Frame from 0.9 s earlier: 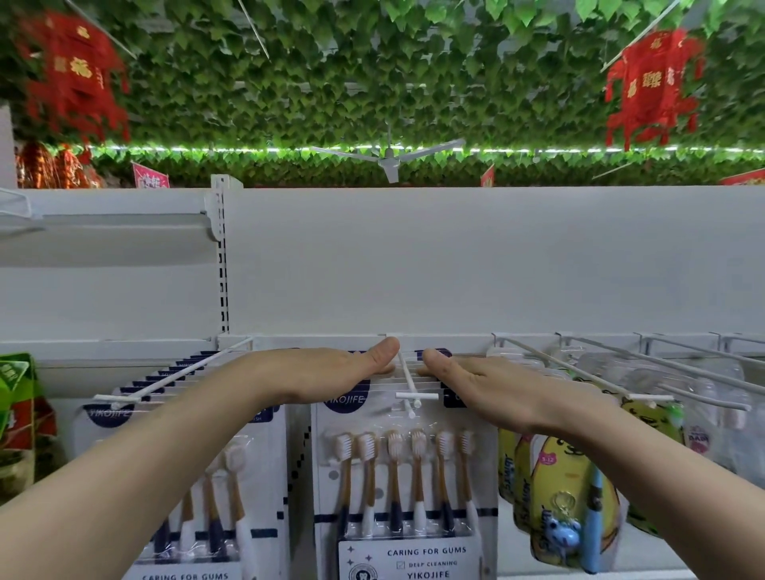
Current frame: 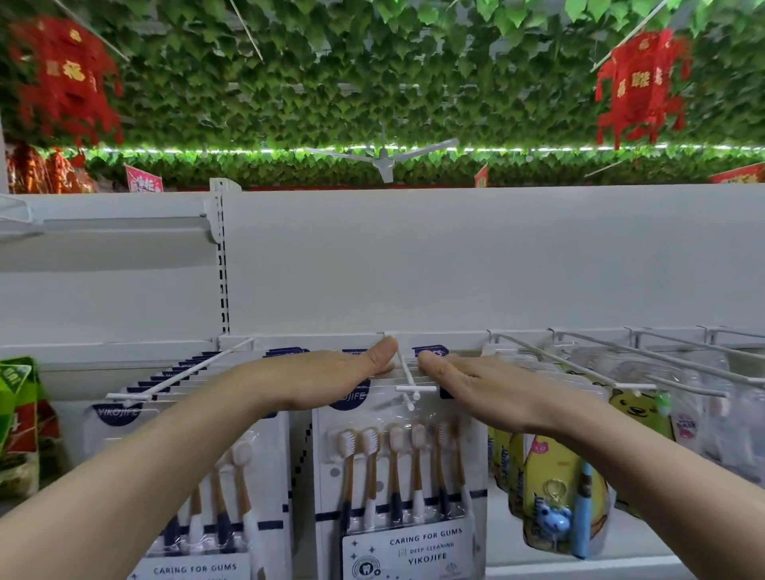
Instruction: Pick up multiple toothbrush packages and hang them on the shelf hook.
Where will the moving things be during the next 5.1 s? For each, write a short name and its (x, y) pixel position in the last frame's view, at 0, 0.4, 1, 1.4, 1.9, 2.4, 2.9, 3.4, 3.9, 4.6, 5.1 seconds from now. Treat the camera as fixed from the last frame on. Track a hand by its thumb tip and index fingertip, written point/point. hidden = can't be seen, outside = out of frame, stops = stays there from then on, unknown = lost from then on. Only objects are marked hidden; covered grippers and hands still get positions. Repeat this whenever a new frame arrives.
yellow bear packages with blue toothbrush: (562, 484) (562, 484) (562, 484) (562, 484) (562, 484) (556, 471) (568, 472) (577, 474) (558, 469) (537, 465) (537, 465)
yellow bear packages with green toothbrush: (646, 416) (646, 416) (646, 416) (646, 416) (646, 416) (646, 416) (646, 416) (646, 416) (646, 416) (658, 444) (644, 441)
left hand: (396, 339)/(398, 365) (398, 345)/(399, 371) (381, 364)/(398, 371) (457, 332)/(440, 318) (545, 346)/(525, 320) (524, 364)/(521, 360) (552, 372)/(541, 372) (566, 364)/(551, 366) (563, 348)/(554, 347) (608, 361)/(601, 357) (598, 351)/(585, 346)
right hand: (422, 352)/(413, 359) (430, 356)/(416, 363) (433, 377)/(420, 365) (498, 320)/(489, 292) (573, 336)/(558, 317) (554, 373)/(549, 365) (582, 374)/(576, 371) (601, 376)/(592, 373) (599, 352)/(592, 346) (638, 366)/(635, 361) (616, 353)/(611, 348)

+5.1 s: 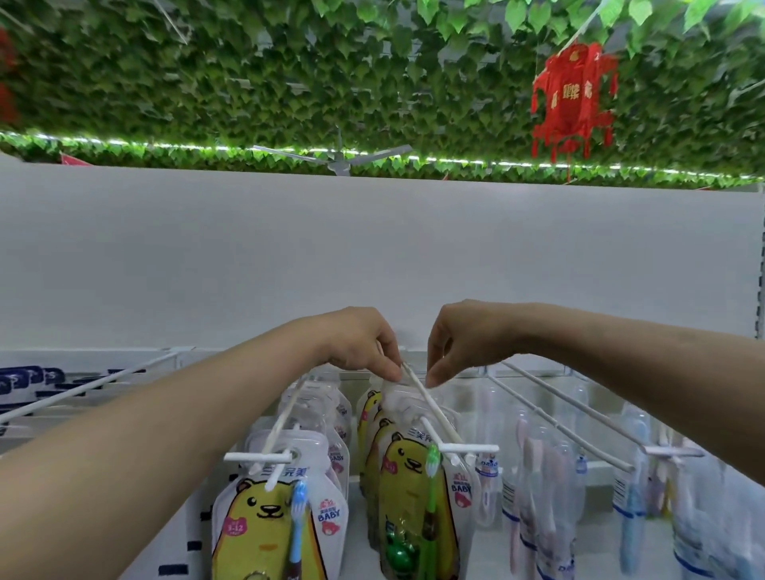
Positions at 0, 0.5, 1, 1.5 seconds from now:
yellow bear packages with green toothbrush: (424, 502) (414, 499) (422, 515) (422, 523)
left hand: (405, 378)/(399, 370) (404, 359)/(394, 355) (427, 411)/(405, 410) (409, 420)/(394, 413)
right hand: (422, 381)/(428, 374) (419, 365)/(425, 359) (436, 412)/(438, 403) (424, 404)/(432, 392)

